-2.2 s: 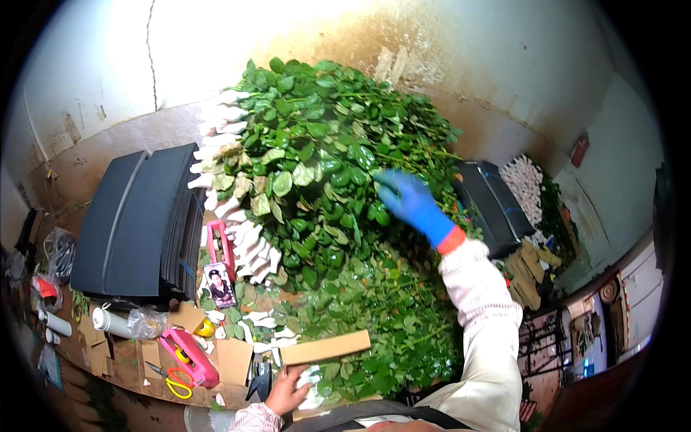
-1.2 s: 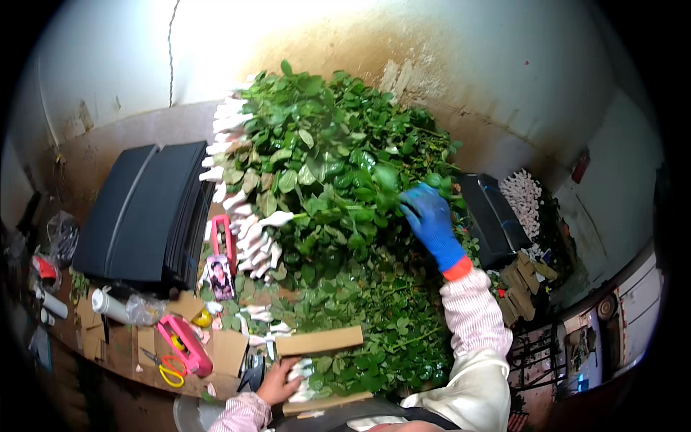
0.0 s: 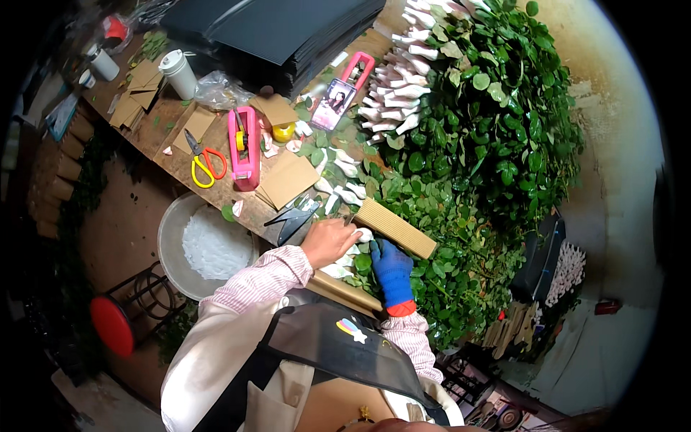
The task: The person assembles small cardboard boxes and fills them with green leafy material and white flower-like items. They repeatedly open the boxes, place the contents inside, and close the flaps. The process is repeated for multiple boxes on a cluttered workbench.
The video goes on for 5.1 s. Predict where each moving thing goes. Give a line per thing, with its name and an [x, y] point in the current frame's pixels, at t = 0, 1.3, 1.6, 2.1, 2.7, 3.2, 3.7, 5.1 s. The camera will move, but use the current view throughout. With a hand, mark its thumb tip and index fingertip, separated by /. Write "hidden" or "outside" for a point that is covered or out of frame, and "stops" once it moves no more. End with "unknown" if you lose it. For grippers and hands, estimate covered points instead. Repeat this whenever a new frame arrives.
long-stemmed white rose: hidden [365, 283] [365, 283] [358, 279] [355, 277] [348, 277] [349, 281] [354, 280]
handful of white bud sleeves: hidden [310, 243] [333, 243] [298, 265] [285, 263] [294, 276] [226, 262] hidden
left hand: [357, 237]/[352, 230] [327, 228]/[317, 230] [346, 244]/[336, 245] [322, 252]/[311, 244] [310, 247]/[301, 245] [327, 261]/[321, 265] [244, 255]/[236, 253] [335, 259]/[330, 230]
right hand: [371, 246]/[377, 242] [363, 255]/[376, 242] [362, 254]/[376, 242] [362, 269]/[370, 261] [356, 272]/[365, 266] [345, 278]/[354, 272] [345, 279]/[355, 277] [354, 271]/[359, 264]

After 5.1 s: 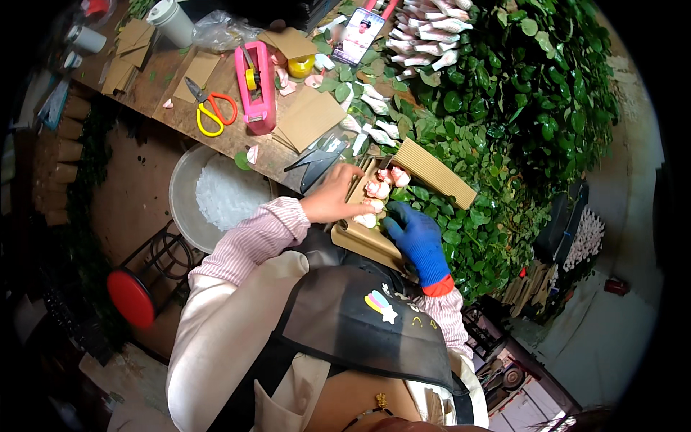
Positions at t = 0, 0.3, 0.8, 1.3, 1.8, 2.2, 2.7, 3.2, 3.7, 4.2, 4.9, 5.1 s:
long-stemmed white rose: [384, 229] [387, 229] [417, 245] [396, 240] [496, 280] [525, 276] [493, 258] [536, 287] [521, 271] [490, 255] [412, 226] [441, 235]
left hand: [364, 207]/[359, 174] [346, 182]/[344, 185] [386, 240]/[402, 218] [375, 227]/[387, 215] [364, 208]/[370, 210] [362, 206]/[370, 206] [364, 206]/[369, 205] [366, 208]/[372, 208] [366, 210]/[371, 210] [359, 204]/[363, 200] [357, 201]/[372, 194] [361, 204]/[384, 184]
right hand: [385, 220]/[391, 212] [382, 230]/[389, 223] [401, 243]/[404, 229] [390, 238]/[396, 229] [528, 302]/[536, 295] [569, 302]/[567, 293] [470, 240]/[470, 226] [581, 302]/[581, 289] [585, 296]/[585, 287] [455, 258]/[475, 232] [430, 251]/[440, 238] [458, 254]/[466, 240]

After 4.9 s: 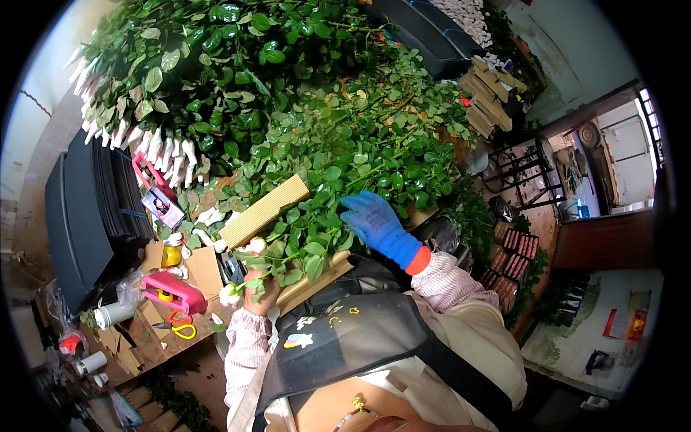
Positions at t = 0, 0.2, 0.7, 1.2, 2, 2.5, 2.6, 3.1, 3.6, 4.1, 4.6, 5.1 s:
long-stemmed white rose: [324, 232] [339, 213] [489, 112] [556, 171] hidden hidden hidden hidden hidden hidden hidden hidden
long-stemmed pale rose: hidden hidden hidden hidden [307, 155] [298, 107] [303, 108] [291, 146] [356, 227] [324, 246] [316, 249] [314, 257]
white mesh bud sleeve: hidden hidden hidden hidden hidden [196, 130] [226, 175] [198, 214] [289, 274] [289, 271] [291, 267] [287, 276]
left hand: [278, 272]/[277, 258] [281, 270]/[273, 245] [283, 271]/[274, 244] [282, 274]/[279, 255] [296, 282]/[287, 268] [292, 285]/[292, 275] [291, 285]/[293, 276] [285, 288]/[285, 283] [282, 281]/[263, 268] [268, 273]/[279, 283] [283, 274]/[284, 285] [272, 277]/[276, 285]
right hand: [353, 226]/[343, 213] [362, 205]/[349, 193] [502, 102]/[492, 96] [509, 142]/[516, 137] [326, 146]/[324, 139] [336, 101]/[321, 91] [345, 100]/[330, 89] [381, 115]/[348, 103] [402, 204]/[392, 198] [317, 258]/[312, 246] [318, 259]/[312, 244] [314, 255]/[315, 251]

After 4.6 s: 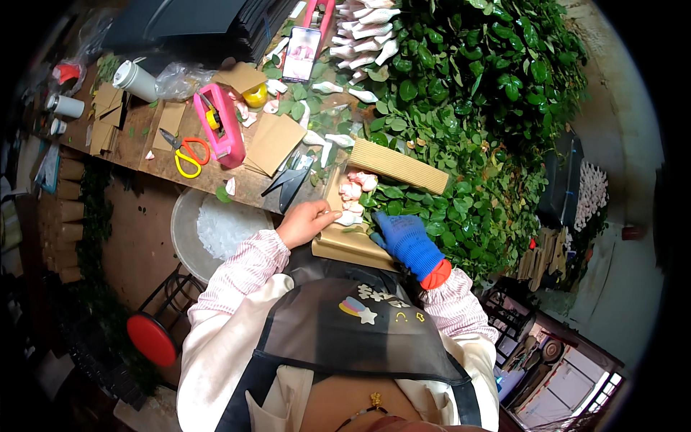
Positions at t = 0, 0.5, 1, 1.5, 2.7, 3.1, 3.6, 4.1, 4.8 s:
long-stemmed pale rose: [383, 229] [372, 231] [368, 233] stops
left hand: [337, 216]/[323, 223] [325, 209]/[318, 216] [323, 214]/[312, 186] [343, 231]/[337, 193] [348, 219]/[341, 184] [354, 211]/[350, 195] [351, 211]/[348, 198] [352, 211]/[347, 192] [350, 193]/[342, 178]
right hand: [373, 236]/[379, 221] [370, 228]/[371, 225] [365, 233]/[367, 228] [363, 219]/[372, 214] [363, 210]/[370, 201] [364, 213]/[368, 202] [371, 209]/[381, 191] [364, 196]/[371, 191] [376, 199]/[374, 184]

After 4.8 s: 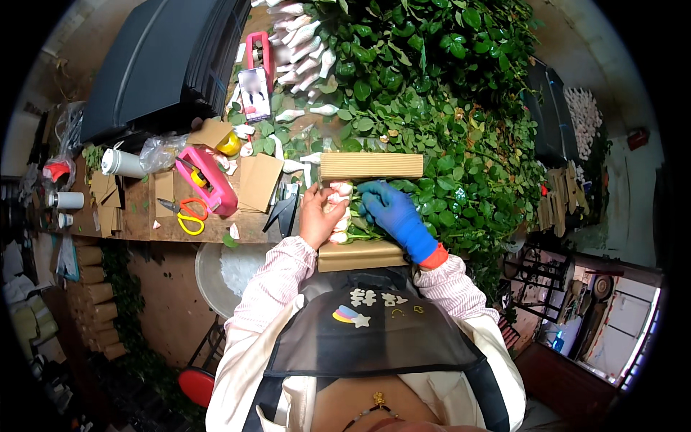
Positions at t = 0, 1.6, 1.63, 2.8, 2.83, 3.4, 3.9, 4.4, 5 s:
large corrugated cardboard sheet: hidden hidden hidden hidden hidden [375, 227] [361, 195] [371, 210] [385, 190]
left hand: [342, 205]/[331, 193] [346, 205]/[333, 192] [346, 205]/[333, 192] [347, 204]/[333, 191] [347, 204]/[333, 191] [345, 200]/[333, 184] [312, 192]/[310, 188] [360, 220]/[366, 188] [363, 230]/[363, 208]
right hand: [365, 203]/[359, 189] [410, 267]/[411, 271] [411, 266]/[411, 270] [411, 269]/[416, 279] [410, 269]/[416, 280] [447, 241]/[437, 244] [361, 227]/[367, 208] [369, 234]/[373, 218] [264, 182]/[251, 174]

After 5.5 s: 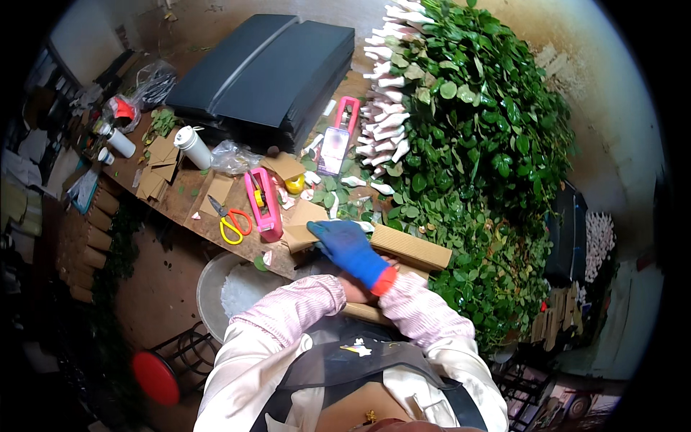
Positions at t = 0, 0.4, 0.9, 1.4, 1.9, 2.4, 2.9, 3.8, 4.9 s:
small cardboard piece: [308, 234] [384, 282] [378, 279] [385, 277] [388, 270] stops
rose with white bud sleeve: hidden hidden hidden [438, 223] [438, 311] [414, 308] stops
rose with white bud sleeve: hidden hidden hidden hidden hidden [426, 240] [439, 231] [495, 35] hidden
bunch of leafy roses: hidden hidden hidden hidden hidden hidden hidden [472, 76] [483, 116]
left hand: [385, 289]/[396, 270] [379, 294]/[390, 275] [367, 289]/[374, 281] [365, 293]/[370, 284] [361, 311]/[372, 264] [357, 305]/[365, 293] [358, 307]/[367, 295] [351, 296]/[369, 286] [357, 300]/[370, 286]
right hand: [324, 246]/[317, 228] [389, 283]/[391, 291] [379, 282]/[390, 295] [451, 226]/[451, 217] [458, 320]/[453, 313] [443, 257]/[443, 252] [473, 251]/[473, 238] [496, 81]/[512, 53] [483, 107]/[497, 93]

